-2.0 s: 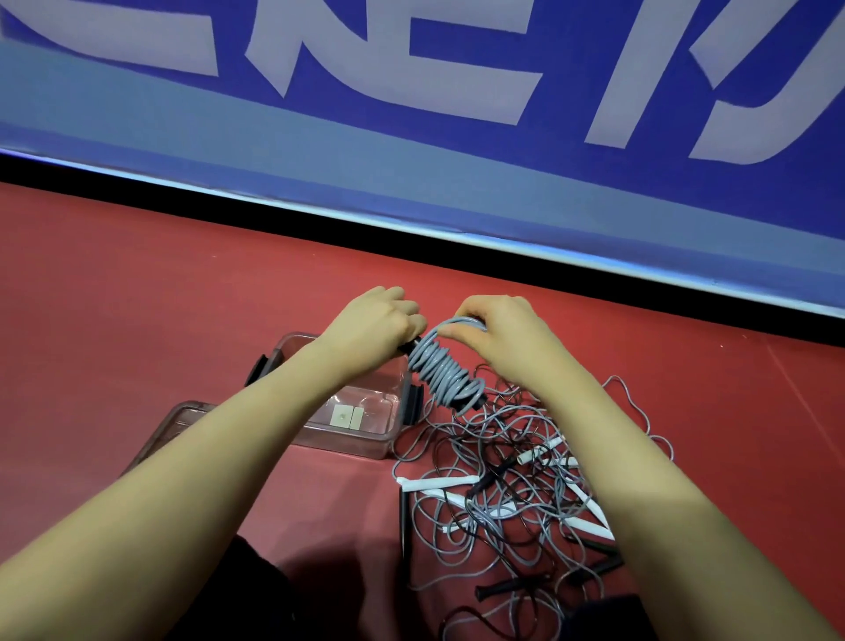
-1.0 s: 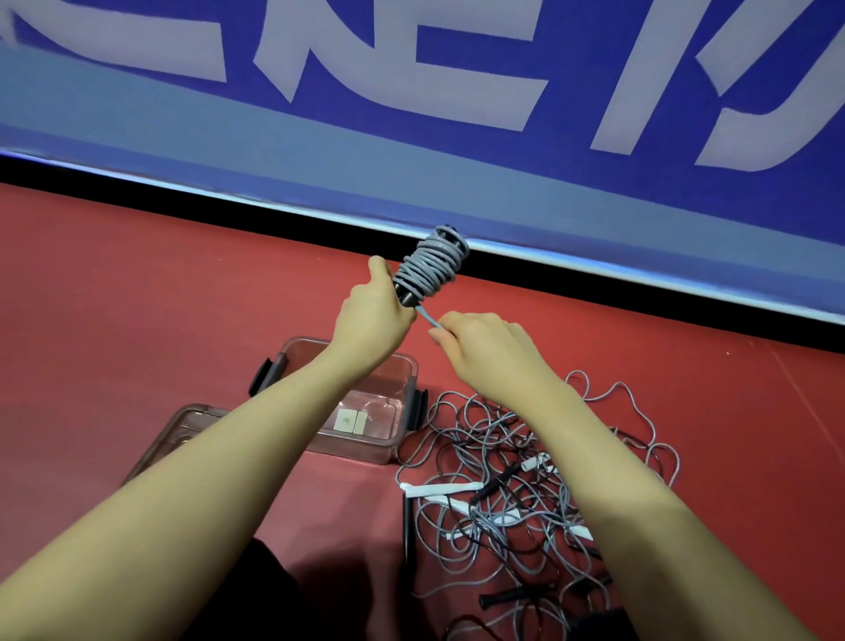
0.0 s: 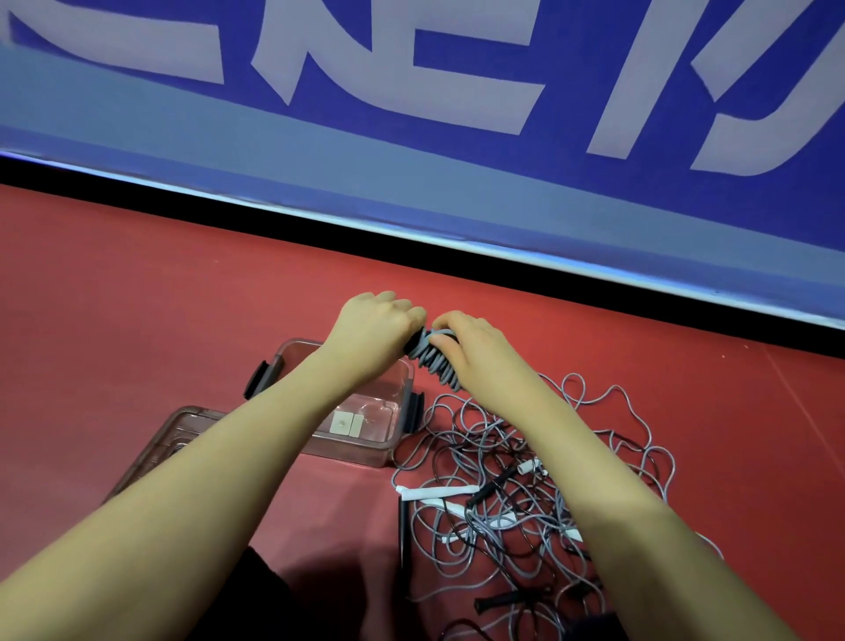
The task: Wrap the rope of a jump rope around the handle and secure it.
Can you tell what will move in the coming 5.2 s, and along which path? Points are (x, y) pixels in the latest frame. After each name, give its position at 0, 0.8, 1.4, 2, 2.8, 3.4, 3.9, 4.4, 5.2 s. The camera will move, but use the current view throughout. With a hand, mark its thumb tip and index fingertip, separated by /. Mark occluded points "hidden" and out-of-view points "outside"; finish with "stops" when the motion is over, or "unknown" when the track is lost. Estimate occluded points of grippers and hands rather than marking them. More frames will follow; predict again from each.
gray jump rope with black handles: (430, 352) (449, 308) (421, 289) (450, 306) (450, 296) (453, 287) (442, 295) (426, 313) (442, 330)
left hand: (400, 329)/(396, 340) (466, 337)/(441, 272) (415, 310)/(414, 270) (455, 329)/(450, 259) (460, 325)/(433, 278) (441, 299)/(437, 268) (423, 293)/(431, 270) (425, 314)/(430, 319) (474, 319)/(448, 322)
right hand: (430, 333)/(431, 323) (470, 284)/(455, 294) (453, 290)/(441, 293) (492, 302)/(473, 276) (487, 299)/(479, 282) (471, 301)/(452, 270) (469, 283)/(469, 295) (482, 311)/(471, 297) (482, 318)/(476, 312)

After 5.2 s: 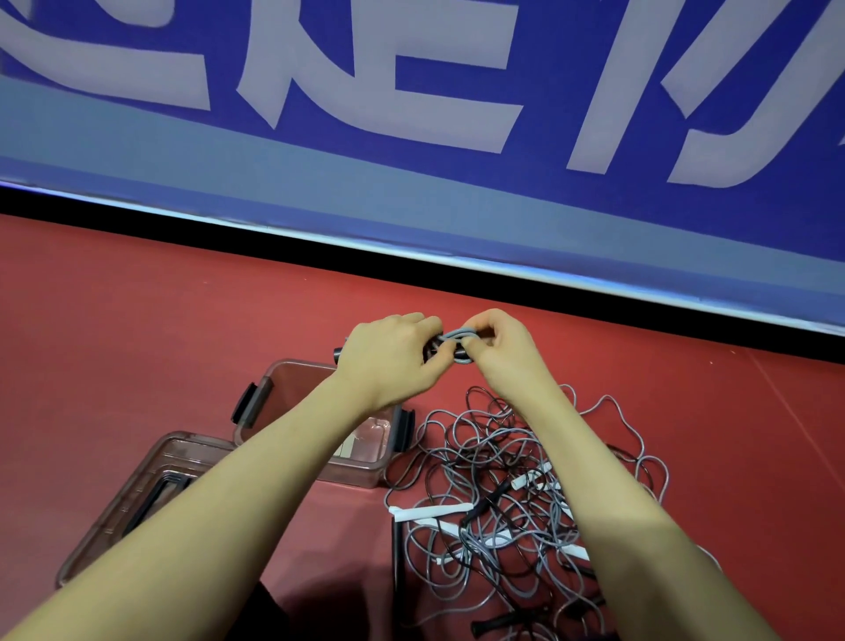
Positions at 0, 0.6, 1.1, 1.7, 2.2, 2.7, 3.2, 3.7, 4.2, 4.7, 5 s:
gray jump rope with black handles: (425, 349) (431, 336) (431, 334) (418, 336) (426, 347) (458, 355) (459, 365) (399, 380) (285, 502) (280, 529) (277, 514)
left hand: (456, 338)/(431, 341) (456, 320)/(446, 330) (444, 313)/(445, 313) (461, 310)/(438, 306) (471, 360)/(433, 349) (461, 359)/(452, 333) (470, 373)/(457, 339) (408, 389)/(400, 361) (292, 486)/(283, 478) (283, 508)/(276, 495) (284, 503)/(256, 491)
right hand: (466, 335)/(459, 331) (471, 325)/(466, 315) (466, 327)/(464, 309) (476, 298)/(469, 287) (487, 324)/(483, 320) (492, 305)/(492, 312) (507, 305)/(498, 308) (444, 366)/(427, 355) (317, 498)/(302, 491) (300, 511)/(288, 505) (314, 513)/(301, 510)

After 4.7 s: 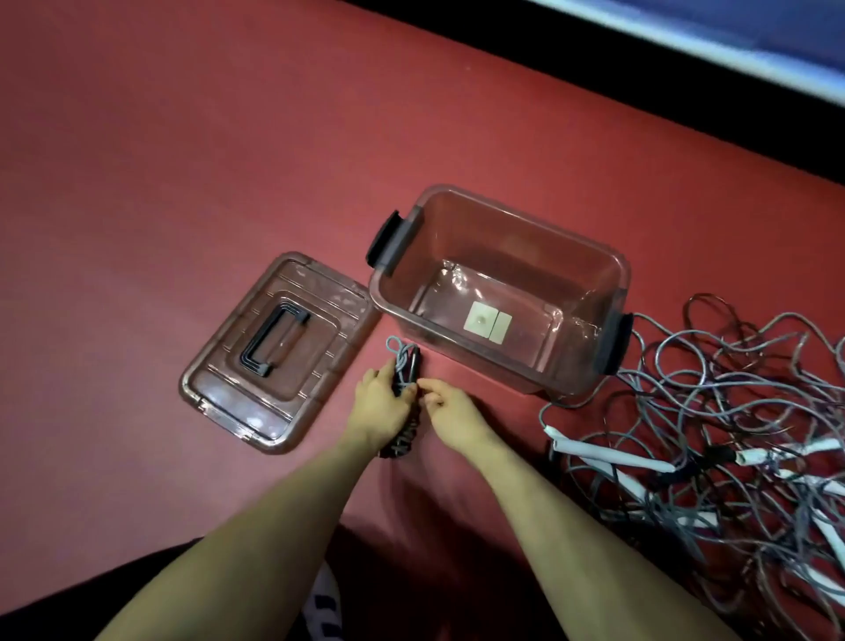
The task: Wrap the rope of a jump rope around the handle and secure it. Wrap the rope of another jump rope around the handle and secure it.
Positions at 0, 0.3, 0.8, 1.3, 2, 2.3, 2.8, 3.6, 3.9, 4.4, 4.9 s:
gray jump rope with black handles: (401, 399) (405, 385) (426, 436) stops
gray jump rope with white handles: hidden hidden hidden (696, 442) outside hidden hidden hidden hidden hidden hidden
left hand: (413, 386)/(404, 364) (417, 383)/(384, 356) (616, 458)/(614, 457) (686, 444)/(679, 416) unknown
right hand: (434, 397)/(417, 381) (450, 405)/(433, 394) (672, 457)/(660, 444) (701, 449)/(719, 459) outside unknown

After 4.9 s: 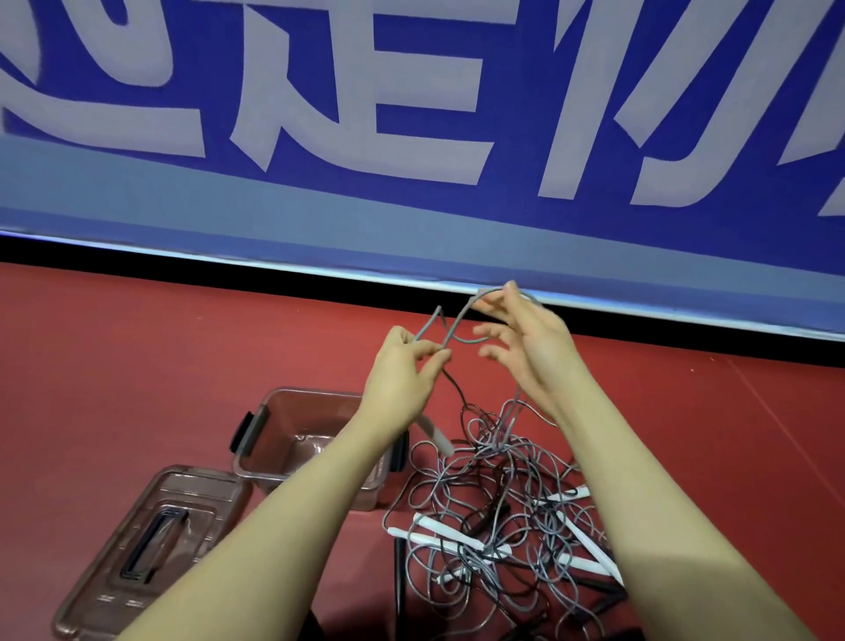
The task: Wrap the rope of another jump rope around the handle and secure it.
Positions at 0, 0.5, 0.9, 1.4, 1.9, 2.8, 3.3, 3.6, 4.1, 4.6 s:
gray jump rope with white handles: (454, 349) (467, 351) (458, 348) (455, 349) (469, 351) (481, 361) (479, 356) (475, 364) stops
left hand: (450, 347)/(446, 349) (434, 348)/(444, 327) (463, 357)/(462, 365) (441, 330)/(445, 328) (468, 360)/(466, 366) (492, 373)/(490, 370) (479, 321)/(481, 327) (479, 380)/(481, 368) (477, 324)/(473, 335) (468, 363)/(470, 371)
right hand: (498, 288)/(475, 296) (474, 332)/(463, 351) (503, 288)/(477, 294) (459, 376)/(456, 390) (511, 289)/(493, 296) (517, 289)/(497, 301) (466, 378)/(465, 394) (511, 306)/(491, 316) (456, 408)/(450, 390) (535, 290)/(520, 298)

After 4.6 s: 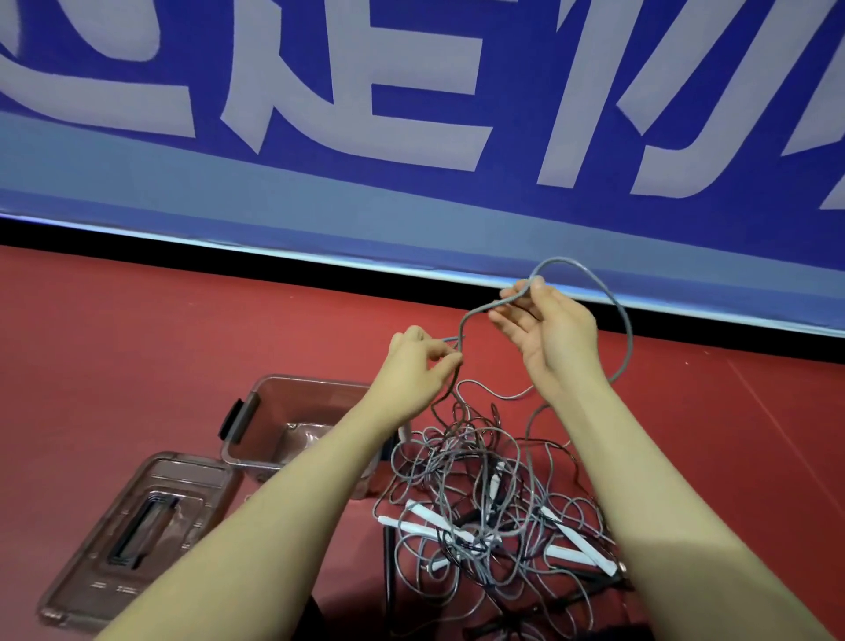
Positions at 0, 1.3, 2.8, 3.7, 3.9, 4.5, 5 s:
gray jump rope with white handles: (461, 352) (452, 345) (455, 348) (437, 368) (435, 380) (434, 366) (436, 381)
left hand: (460, 352)/(462, 361) (459, 312)/(460, 325) (463, 314)/(460, 322) (443, 309)/(454, 343) (452, 303)/(464, 335) (445, 335)/(449, 351) (439, 325)/(449, 291)
right hand: (529, 278)/(513, 286) (445, 358)/(444, 342) (447, 377)/(442, 375) (496, 309)/(486, 308) (437, 388)/(429, 369) (468, 314)/(456, 320) (463, 321)/(446, 356)

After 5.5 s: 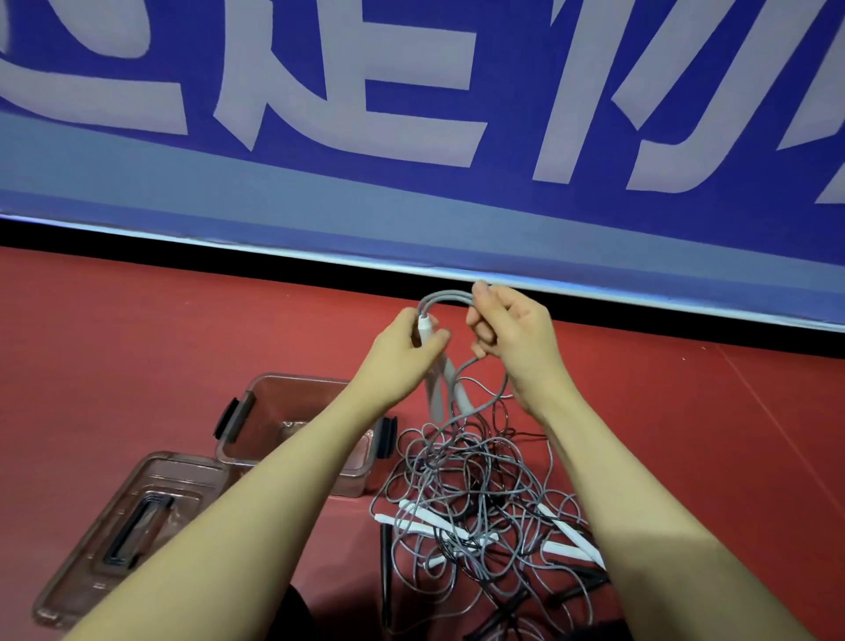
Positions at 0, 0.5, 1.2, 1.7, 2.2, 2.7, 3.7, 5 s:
gray jump rope with white handles: (437, 362) (425, 343) (398, 343) (420, 335) (449, 347) (446, 364) (419, 323) (430, 318)
left hand: (444, 326)/(440, 325) (428, 325)/(415, 329) (415, 302)/(401, 318) (424, 286)/(412, 311) (418, 303)/(400, 269) (429, 360)/(422, 348) (397, 327)/(384, 324) (413, 325)/(397, 324)
right hand: (472, 283)/(469, 321) (452, 311)/(449, 331) (452, 310)/(449, 368) (471, 324)/(457, 340) (500, 308)/(498, 344) (465, 314)/(475, 354) (458, 326)/(450, 351) (430, 354)/(453, 367)

